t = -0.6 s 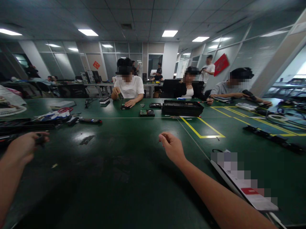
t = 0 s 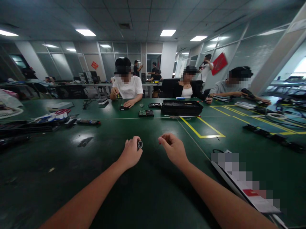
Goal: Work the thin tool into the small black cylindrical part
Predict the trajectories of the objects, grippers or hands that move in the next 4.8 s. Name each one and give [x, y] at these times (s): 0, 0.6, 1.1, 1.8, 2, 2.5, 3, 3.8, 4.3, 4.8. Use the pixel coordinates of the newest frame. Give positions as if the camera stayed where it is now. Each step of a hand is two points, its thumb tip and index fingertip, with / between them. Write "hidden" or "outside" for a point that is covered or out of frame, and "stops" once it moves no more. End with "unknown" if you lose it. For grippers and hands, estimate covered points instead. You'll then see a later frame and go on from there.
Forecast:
left hand: [141, 148]/[141, 143] [145, 150]/[145, 145] [145, 149]/[146, 141] [145, 149]/[146, 141] [145, 150]/[146, 142] [145, 150]/[146, 142] [146, 151]/[147, 144] [146, 151]/[147, 145] [146, 149]/[148, 141] [143, 148]/[144, 143]
right hand: [159, 138]/[159, 140] [160, 139]/[158, 137] [160, 137]/[160, 140] [159, 139]/[160, 144] [160, 140]/[157, 142] [160, 138]/[157, 139] [160, 137]/[157, 140] [160, 139]/[158, 142] [164, 134]/[162, 138] [169, 132]/[166, 135]

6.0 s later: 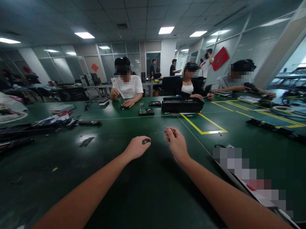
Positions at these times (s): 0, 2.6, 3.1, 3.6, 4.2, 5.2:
thin metal screwdriver: [163, 132] [161, 134] [159, 135] [159, 145] [154, 140] [155, 142]
right hand: [168, 129]/[166, 130] [166, 130]/[164, 131] [164, 130]/[163, 134] [163, 131]/[162, 138] [163, 132]/[161, 134] [159, 136]/[157, 139]

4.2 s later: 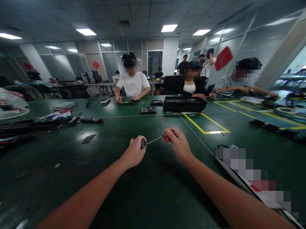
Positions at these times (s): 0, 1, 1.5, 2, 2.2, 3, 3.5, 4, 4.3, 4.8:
left hand: [144, 148]/[147, 143] [148, 149]/[151, 141] [148, 149]/[150, 140] [147, 147]/[148, 138] [148, 148]/[149, 139] [149, 149]/[149, 140] [149, 149]/[149, 140] [151, 149]/[153, 140] stops
right hand: [167, 130]/[164, 133] [163, 134]/[160, 137] [163, 135]/[159, 132] [162, 135]/[160, 133] [163, 133]/[159, 137] [161, 135]/[160, 136] [164, 134]/[161, 136] [169, 131]/[168, 135] [168, 130]/[166, 134] [166, 130]/[164, 134]

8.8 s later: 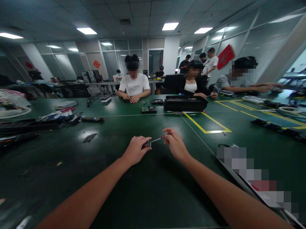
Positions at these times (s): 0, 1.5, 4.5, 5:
left hand: [150, 148]/[152, 139] [151, 148]/[148, 145] unknown
right hand: [165, 132]/[163, 132] [172, 127]/[170, 130] [169, 129]/[167, 133] [168, 128]/[166, 134]

